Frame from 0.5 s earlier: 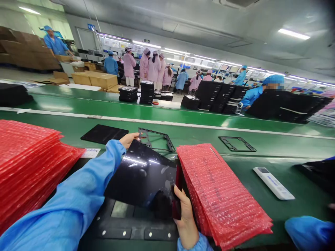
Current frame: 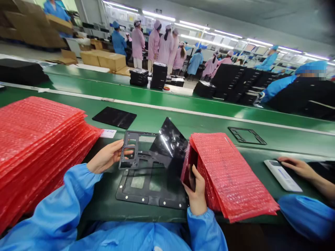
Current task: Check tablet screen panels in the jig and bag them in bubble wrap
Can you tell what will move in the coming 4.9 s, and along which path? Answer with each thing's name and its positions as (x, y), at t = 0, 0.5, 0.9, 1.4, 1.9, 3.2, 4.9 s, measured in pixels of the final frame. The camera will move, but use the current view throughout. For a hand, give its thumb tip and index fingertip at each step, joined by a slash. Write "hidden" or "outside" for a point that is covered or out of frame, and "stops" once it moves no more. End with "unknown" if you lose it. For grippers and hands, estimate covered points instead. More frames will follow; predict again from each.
black tablet screen panel: (171, 151) (181, 144) (170, 156) (158, 175) (157, 175) (152, 176) (150, 163)
black plastic tablet frame: (144, 151) (155, 173) (147, 177) hidden hidden hidden hidden
left hand: (126, 143)/(131, 140) (134, 162)/(137, 158) (132, 157)/(136, 155) (136, 167)/(137, 156) (135, 170)/(135, 162) (134, 170)/(134, 162) unknown

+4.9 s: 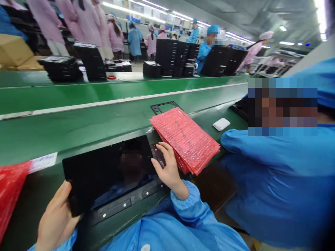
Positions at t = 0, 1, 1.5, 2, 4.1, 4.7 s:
black tablet screen panel: (113, 173) (102, 133) (99, 125) (99, 125) outside outside
black tablet screen panel with silver back: hidden hidden hidden hidden (133, 157) (134, 193)
right hand: (153, 160)/(155, 147) (158, 162)/(151, 157) (191, 180)/(174, 177) (213, 149)/(204, 149) (150, 160)/(150, 146) (148, 171)/(140, 177)

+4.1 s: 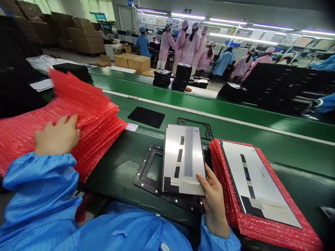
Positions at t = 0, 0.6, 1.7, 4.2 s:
black tablet screen panel with silver back: (183, 159) (172, 187) (177, 159) (173, 175)
black plastic tablet frame: (195, 128) (195, 128) (180, 124) hidden
right hand: (199, 173)/(202, 161) (193, 180)/(182, 180) (204, 173)/(201, 163) (190, 183)/(201, 173)

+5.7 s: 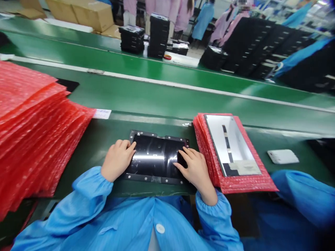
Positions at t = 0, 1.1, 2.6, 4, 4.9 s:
black tablet screen panel with silver back: (157, 156) (156, 159) hidden (92, 94) (92, 94)
black tablet screen panel with silver back: (230, 144) (230, 144) (230, 144) (229, 145) (164, 186)
right hand: (177, 162)/(180, 151) (155, 148)/(158, 140) (185, 163)/(187, 147) (246, 157)/(254, 162) (207, 179)/(200, 175)

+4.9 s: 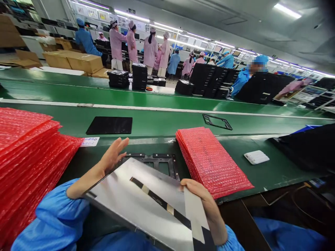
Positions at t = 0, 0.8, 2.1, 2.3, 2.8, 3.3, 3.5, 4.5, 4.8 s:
black tablet screen panel with silver back: (152, 202) (141, 173) (147, 170) (147, 169) (146, 172) (148, 163) (150, 163) stops
left hand: (125, 166)/(129, 144) (117, 151)/(122, 150) (144, 229)/(169, 228) (144, 222)/(171, 218) (139, 131)/(148, 128) (131, 135)/(128, 120) (157, 176)/(163, 150) (137, 153)/(141, 153) (137, 154)/(141, 154)
right hand: (187, 184)/(183, 184) (167, 168)/(164, 160) unknown

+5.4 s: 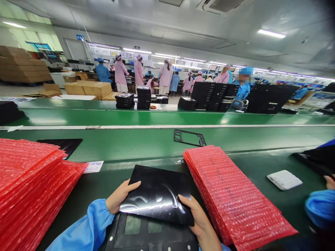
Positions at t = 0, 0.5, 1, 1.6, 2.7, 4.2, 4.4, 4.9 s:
black tablet screen panel with silver back: (157, 194) (157, 194) (157, 194) (157, 193) (159, 188) (193, 170) (192, 171) (162, 202)
black plastic tablet frame: (189, 137) (189, 137) (189, 137) (189, 137) (176, 137) (152, 233) (151, 224) hidden
left hand: (142, 182)/(146, 182) (142, 182)/(146, 182) (142, 182)/(146, 181) (142, 182)/(146, 181) (160, 136)/(156, 133) (118, 208)/(122, 194) (123, 209)/(126, 196) (119, 188)/(136, 188)
right hand: (180, 195)/(175, 190) (180, 196)/(175, 189) (180, 196)/(175, 187) (180, 195)/(175, 190) (193, 193)/(187, 186) (221, 195)/(216, 183) (219, 193)/(215, 183) (188, 204)/(187, 190)

